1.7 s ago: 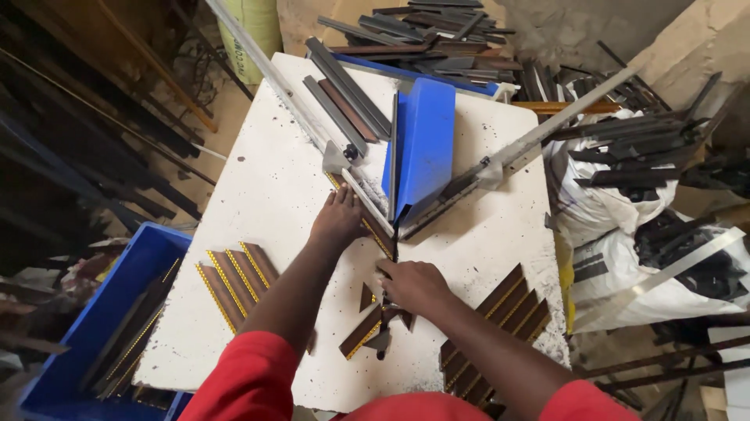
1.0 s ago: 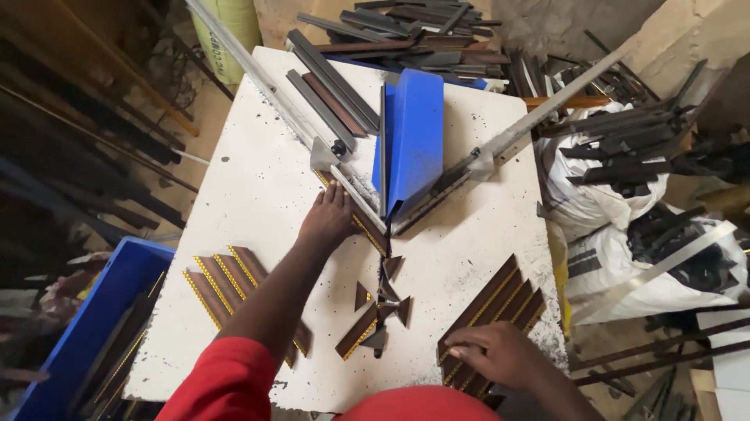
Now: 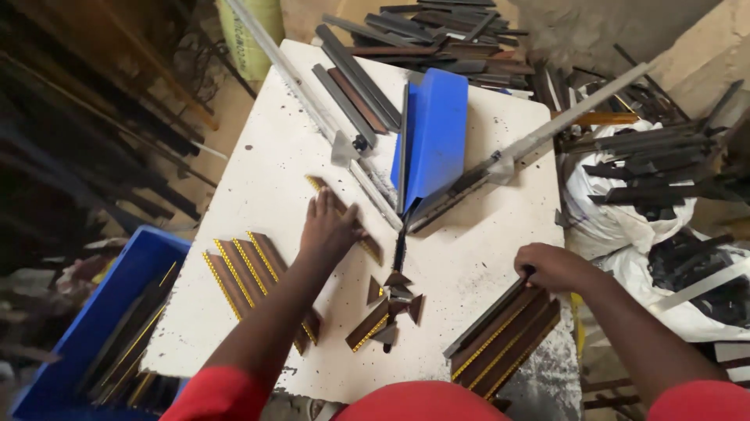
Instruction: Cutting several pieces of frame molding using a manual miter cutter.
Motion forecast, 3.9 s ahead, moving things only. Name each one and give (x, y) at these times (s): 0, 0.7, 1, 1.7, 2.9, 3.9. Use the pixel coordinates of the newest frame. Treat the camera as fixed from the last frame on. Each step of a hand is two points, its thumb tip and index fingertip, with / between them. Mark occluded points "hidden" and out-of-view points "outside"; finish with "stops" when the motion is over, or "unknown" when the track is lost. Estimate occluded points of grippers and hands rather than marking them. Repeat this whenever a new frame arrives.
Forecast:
short brown gold-trimmed molding: (346, 220) (259, 257) stops
short brown gold-trimmed molding: (490, 313) (370, 235) (371, 211) (367, 212) (258, 247) (258, 247)
short brown gold-trimmed molding: (497, 329) (497, 329) (497, 329) (478, 322) (366, 222) (315, 235)
short brown gold-trimmed molding: (509, 340) (509, 340) (509, 340) (509, 340) (509, 340) (483, 336)
left hand: (366, 237)/(351, 206) (371, 252)/(361, 223) (365, 221)/(361, 193) (372, 227)/(354, 182) (356, 227)/(358, 205) (342, 248)/(334, 227)
right hand: (530, 281)/(519, 271) (462, 287)/(458, 275) (522, 305)/(521, 292) (520, 288)/(504, 268) (516, 314)/(514, 301) (530, 311)/(516, 294)

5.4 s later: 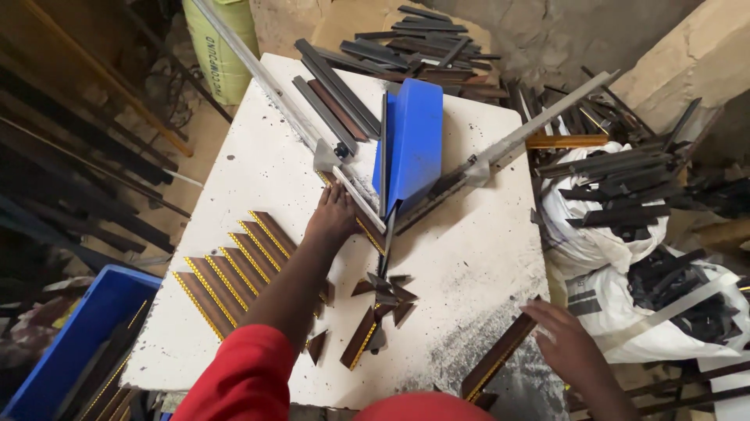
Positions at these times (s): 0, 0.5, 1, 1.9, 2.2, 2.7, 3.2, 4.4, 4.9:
short brown gold-trimmed molding: (361, 220) (314, 262) (291, 254) stops
short brown gold-trimmed molding: (502, 351) (479, 294) (365, 256) (355, 222) (354, 231) (292, 230) stops
stubby gold-trimmed molding offcut: (360, 338) (360, 338) (360, 338) (360, 338) (360, 338) (348, 379) (357, 361) hidden hidden
bunch of triangular molding scraps: (387, 295) (387, 295) (387, 295) (387, 295) (387, 295) (375, 321) (387, 312) (514, 247) (585, 221)
left hand: (363, 232)/(346, 189) (323, 263)/(320, 241) (357, 263)/(348, 239) (358, 233)/(342, 192) (358, 247)/(340, 200) (281, 266)/(262, 242) (247, 330)/(237, 307) (246, 337)/(245, 317) unknown
right hand: (535, 329)/(531, 308) (518, 312)/(513, 293) (440, 316)/(440, 294) (528, 337)/(532, 315) (504, 342)/(505, 322) (362, 377)/(350, 355) (346, 382)/(343, 352) (435, 289)/(443, 264) (507, 256)/(513, 238)

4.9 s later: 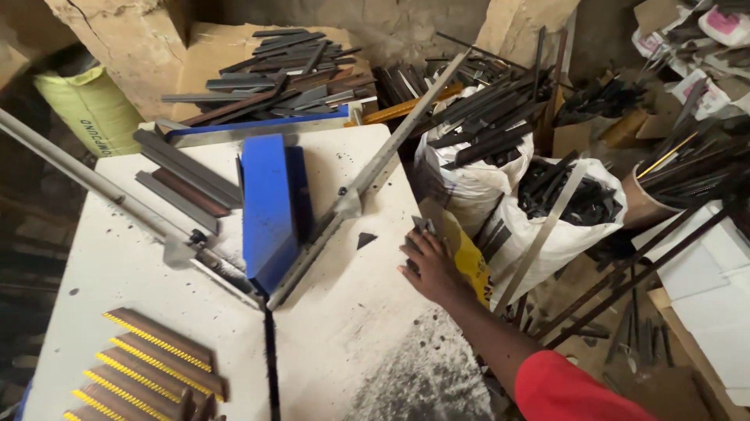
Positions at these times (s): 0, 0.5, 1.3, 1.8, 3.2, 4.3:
short brown gold-trimmed molding: (159, 338) (159, 338) (159, 338) (159, 338) (159, 338) (140, 346)
short brown gold-trimmed molding: (89, 416) (89, 416) (89, 416) (89, 416) outside outside
right hand: (401, 268)/(402, 247) (375, 262)/(367, 241) outside (270, 383)/(250, 373) outside (119, 370)/(143, 340)

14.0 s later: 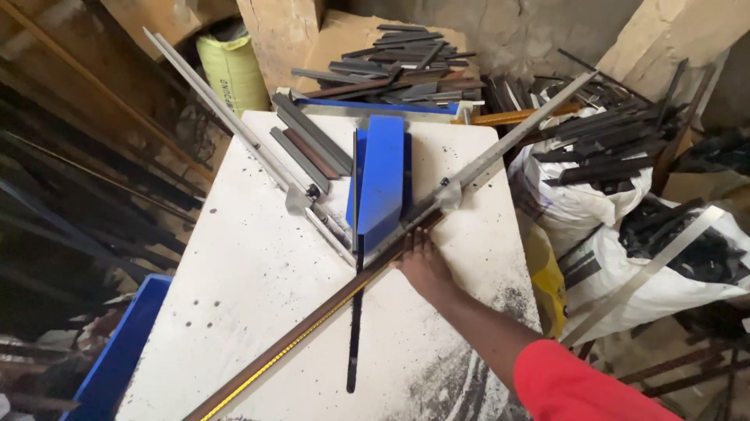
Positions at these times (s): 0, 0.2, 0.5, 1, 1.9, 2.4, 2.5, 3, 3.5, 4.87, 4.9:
long brown gold-trimmed molding strip: (307, 325) (313, 321) (324, 317) (295, 327) (307, 345) (329, 322) (328, 319) (296, 323) (265, 354) (314, 315) (314, 314)
short brown gold-trimmed molding: hidden hidden hidden hidden hidden hidden hidden hidden (384, 277) (410, 326) (410, 326)
right hand: (393, 264)/(413, 234) (394, 260)/(412, 230) (392, 262)/(416, 239) (389, 255)/(412, 232) (390, 326)/(400, 294) (395, 266)/(406, 238) (393, 264)/(407, 235) (391, 251)/(410, 224) (389, 299)/(392, 266) (394, 253)/(416, 227) (394, 251)/(416, 226)

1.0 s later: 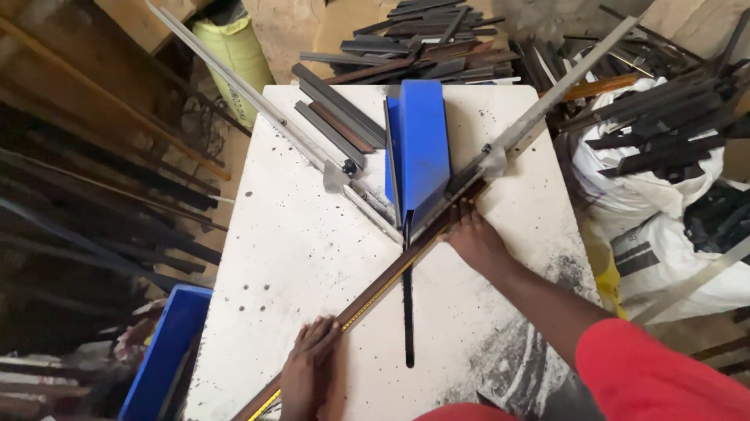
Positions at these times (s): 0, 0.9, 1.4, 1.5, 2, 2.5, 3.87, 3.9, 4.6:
long brown gold-trimmed molding strip: (349, 313) (365, 332) (376, 307) (375, 304) (349, 310) (323, 341) (364, 301) (364, 300) (339, 327)
short brown gold-trimmed molding: hidden (499, 294) (504, 309) stops
short brown gold-trimmed molding: hidden hidden hidden hidden hidden (463, 263) (499, 314) stops
left hand: (326, 350)/(336, 320) (367, 335)/(377, 314) (329, 371)/(331, 345) (323, 371)/(325, 346) (321, 351)/(331, 325) (321, 358)/(332, 333) (322, 374)/(322, 339) (323, 375)/(323, 337) (322, 364)/(331, 335)
right hand: (439, 238)/(462, 214) (451, 312)/(457, 279) (446, 250)/(456, 220) (443, 248)/(456, 217) (440, 234)/(459, 206) (447, 284)/(446, 250) (444, 236)/(465, 209) (443, 234)/(465, 208) (464, 290)/(464, 264)

